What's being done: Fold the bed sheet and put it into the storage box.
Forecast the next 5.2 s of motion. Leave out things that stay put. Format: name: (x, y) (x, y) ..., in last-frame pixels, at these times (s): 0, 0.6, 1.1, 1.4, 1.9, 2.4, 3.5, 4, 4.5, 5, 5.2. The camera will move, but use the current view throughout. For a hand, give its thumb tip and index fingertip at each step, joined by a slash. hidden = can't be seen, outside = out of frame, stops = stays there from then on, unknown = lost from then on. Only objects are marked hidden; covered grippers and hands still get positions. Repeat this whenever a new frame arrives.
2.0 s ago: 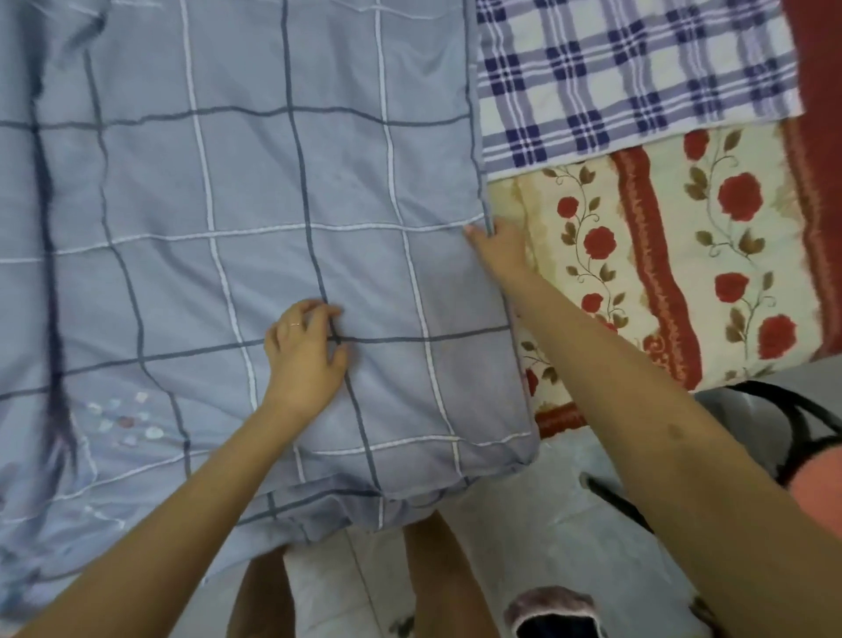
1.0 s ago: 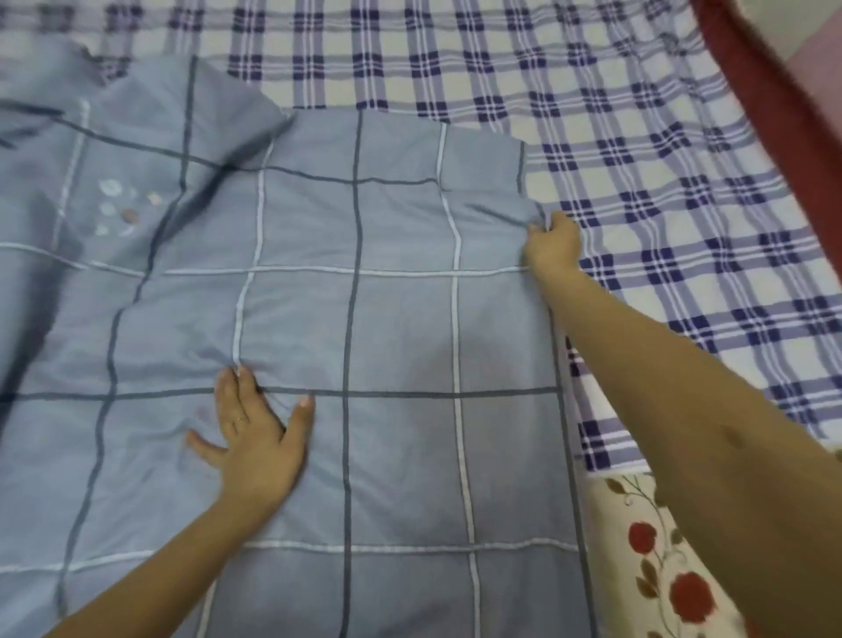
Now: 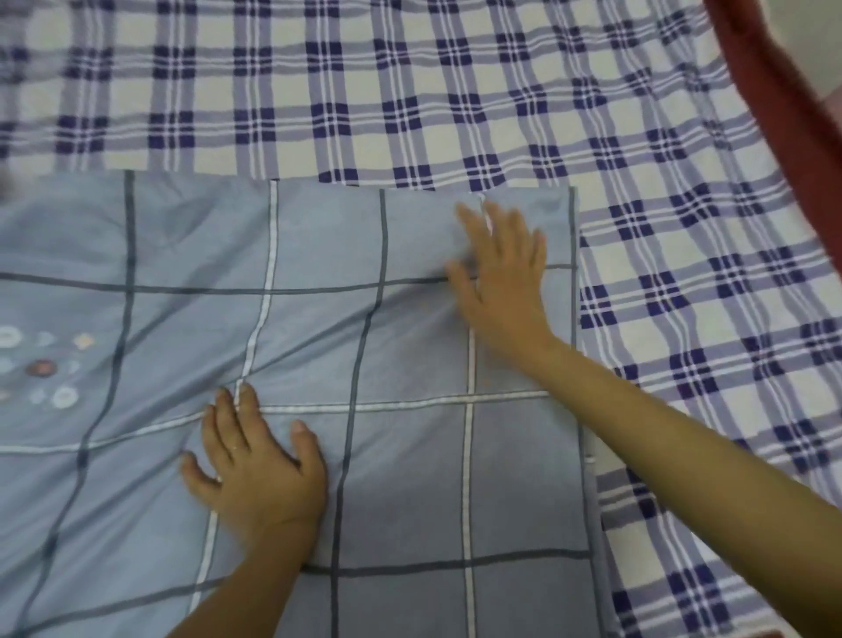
blue-grey grid-patterned bed sheet: (289, 421) (289, 421) (289, 421) (289, 421) outside outside outside outside outside outside outside
left hand: (286, 423)/(235, 394) (289, 422)/(237, 392) (288, 448)/(246, 405) outside outside outside outside outside unknown
right hand: (442, 277)/(451, 224) (352, 347)/(339, 293) (432, 633)/(438, 556) outside outside outside outside outside unknown

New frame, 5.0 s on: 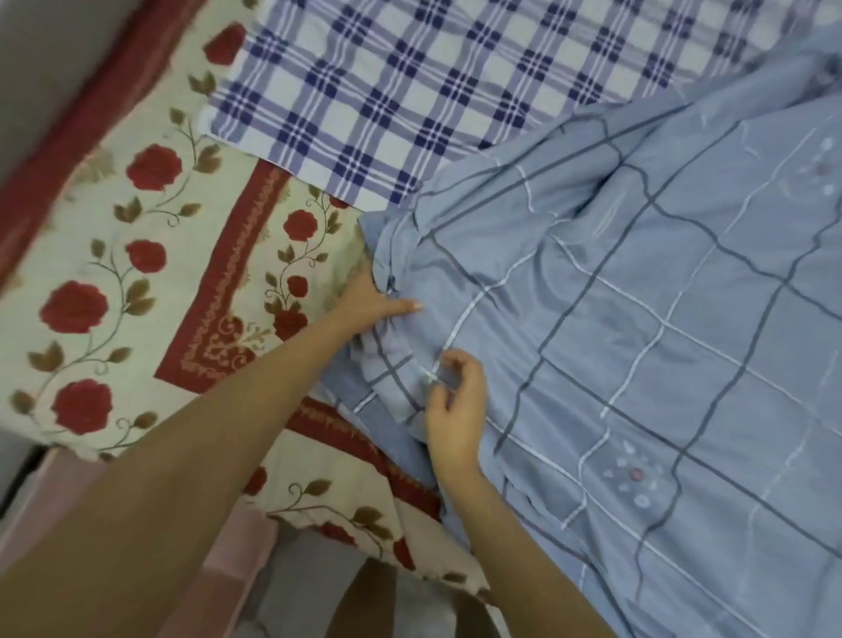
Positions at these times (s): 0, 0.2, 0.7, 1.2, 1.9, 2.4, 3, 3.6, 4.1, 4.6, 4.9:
blue-grey grid-patterned bed sheet: (631, 316) (637, 330) (610, 343) (606, 371) (609, 361) (600, 359) (652, 317) (639, 286) (638, 280) (672, 252) (705, 253)
left hand: (423, 305)/(404, 262) (409, 297)/(403, 260) (365, 356)/(332, 321) (367, 378)/(370, 376) (332, 360)/(301, 331) (500, 219)/(463, 171) (601, 219)/(592, 209) (493, 127)/(469, 111) (604, 148)/(568, 67) (696, 99)/(693, 90) (699, 164)/(694, 155)
right hand: (436, 377)/(439, 347) (425, 498)/(478, 440) (425, 521)/(445, 491) (399, 518)/(399, 512) (531, 454)/(539, 430) (603, 268)/(628, 242) (642, 258)/(660, 241) (679, 241)/(715, 224) (699, 183)/(743, 169) (729, 167)/(760, 160) (671, 222)/(704, 207)

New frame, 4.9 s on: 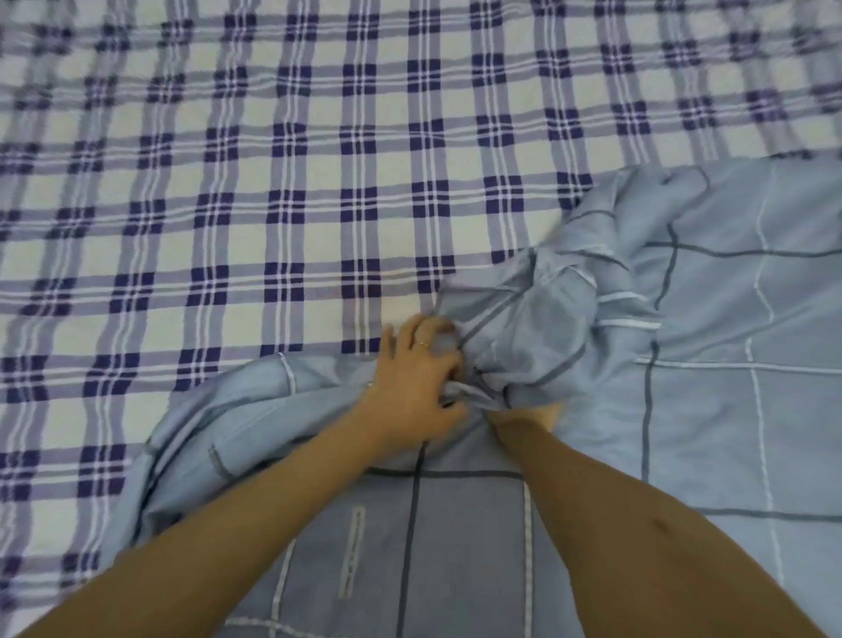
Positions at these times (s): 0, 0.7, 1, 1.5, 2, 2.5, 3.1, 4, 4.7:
blue-grey grid-patterned bed sheet: (553, 447) (511, 390) (485, 401) (464, 388) (497, 382) (481, 373) (453, 349) (470, 382) (470, 382)
left hand: (460, 400)/(455, 372) (287, 167)/(267, 143) (321, 176)/(271, 193) (290, 152)/(234, 95) (396, 188)/(392, 148) (305, 166)/(305, 123) (329, 108)/(324, 98) (396, 544)/(378, 471) outside
right hand: (499, 395)/(527, 354) (510, 349)/(532, 310) (509, 349)/(532, 308) (503, 343)/(527, 303) (507, 351)/(532, 311) (509, 348)/(533, 309) (503, 342)/(524, 303) (499, 337)/(527, 292) outside

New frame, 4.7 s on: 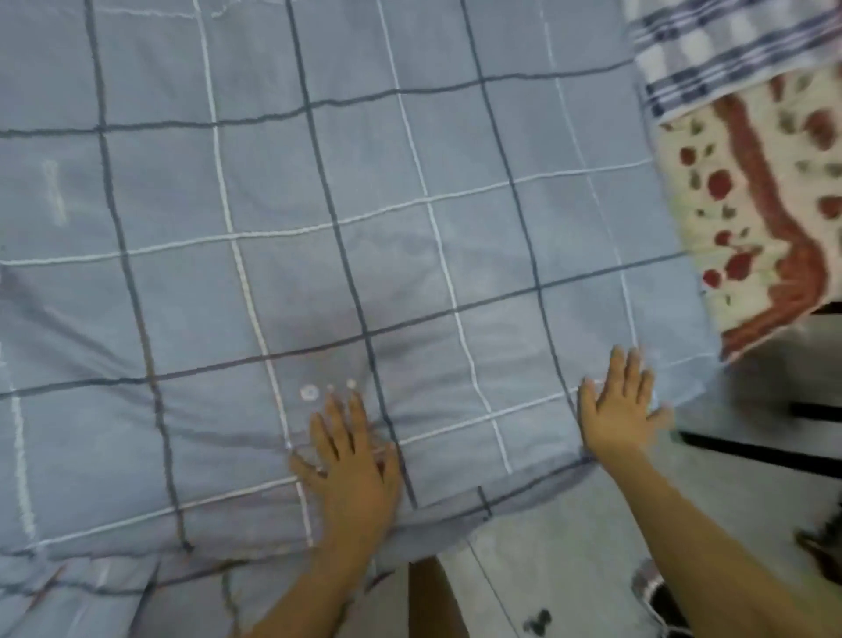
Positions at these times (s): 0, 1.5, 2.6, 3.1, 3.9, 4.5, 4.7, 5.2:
blue-grey grid-patterned bed sheet: (316, 250) (437, 248) (483, 249) (177, 212) hidden hidden hidden hidden
left hand: (380, 438)/(341, 396) (527, 446)/(457, 368) (589, 440)/(529, 337) (524, 439)/(505, 356) unknown
right hand: (577, 370)/(607, 344) (721, 356)/(713, 368) (712, 386)/(718, 371) (556, 581)/(542, 567) unknown

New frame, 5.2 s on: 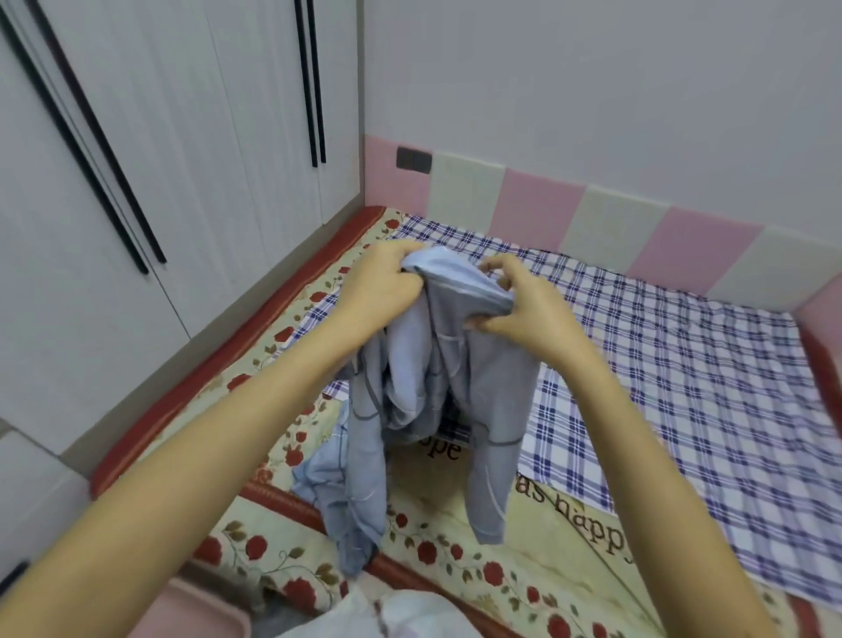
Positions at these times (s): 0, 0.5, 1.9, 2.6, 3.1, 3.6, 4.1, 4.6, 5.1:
blue-grey grid-patterned bed sheet: (408, 388) (412, 364) (625, 96) (503, 322) (465, 458) (428, 587) (437, 555) (439, 463) (438, 426)
left hand: (405, 277)/(419, 284) (357, 239)/(385, 226) outside (388, 326)/(399, 330) unknown
right hand: (469, 314)/(478, 281) (576, 316)/(563, 313) outside (697, 437)/(694, 415) unknown

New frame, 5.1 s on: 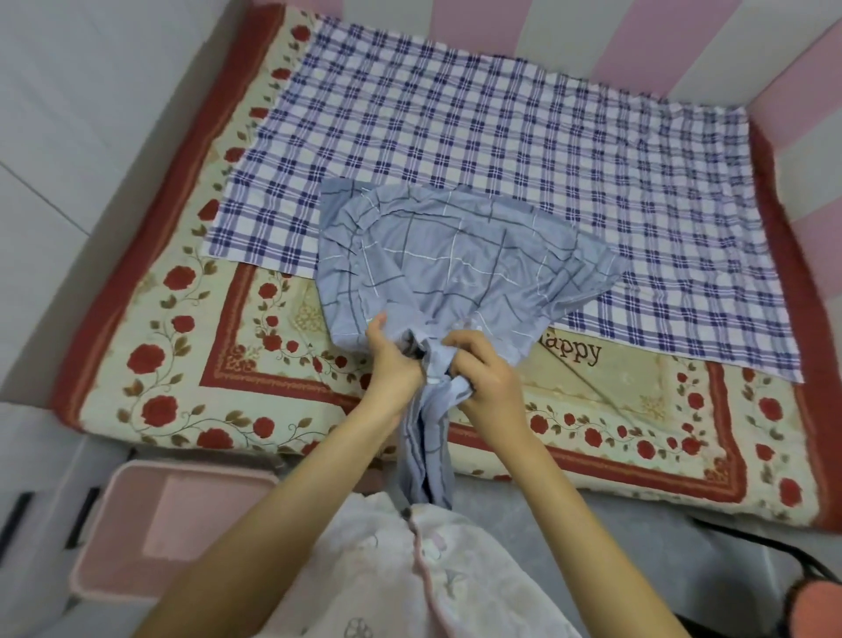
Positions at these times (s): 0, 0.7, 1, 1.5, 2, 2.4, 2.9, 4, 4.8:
blue-grey grid-patterned bed sheet: (441, 283) (479, 297) (483, 297) (502, 291) (501, 304) (513, 299) (514, 300) (538, 296) (532, 284)
left hand: (402, 324)/(391, 314) (460, 336)/(457, 351) (442, 321)/(444, 310) (440, 284)/(443, 271) (412, 279)/(410, 267) (455, 281)/(467, 269) (503, 289)/(508, 274) (519, 291)/(524, 288) (559, 301)/(528, 275)
right hand: (450, 366)/(455, 370) (451, 387)/(442, 388) (479, 398)/(461, 394) (487, 323)/(488, 313) (524, 303)/(525, 295) (492, 269)/(494, 269) (506, 272)/(505, 273) (524, 273)/(522, 280) (522, 264)/(527, 266)

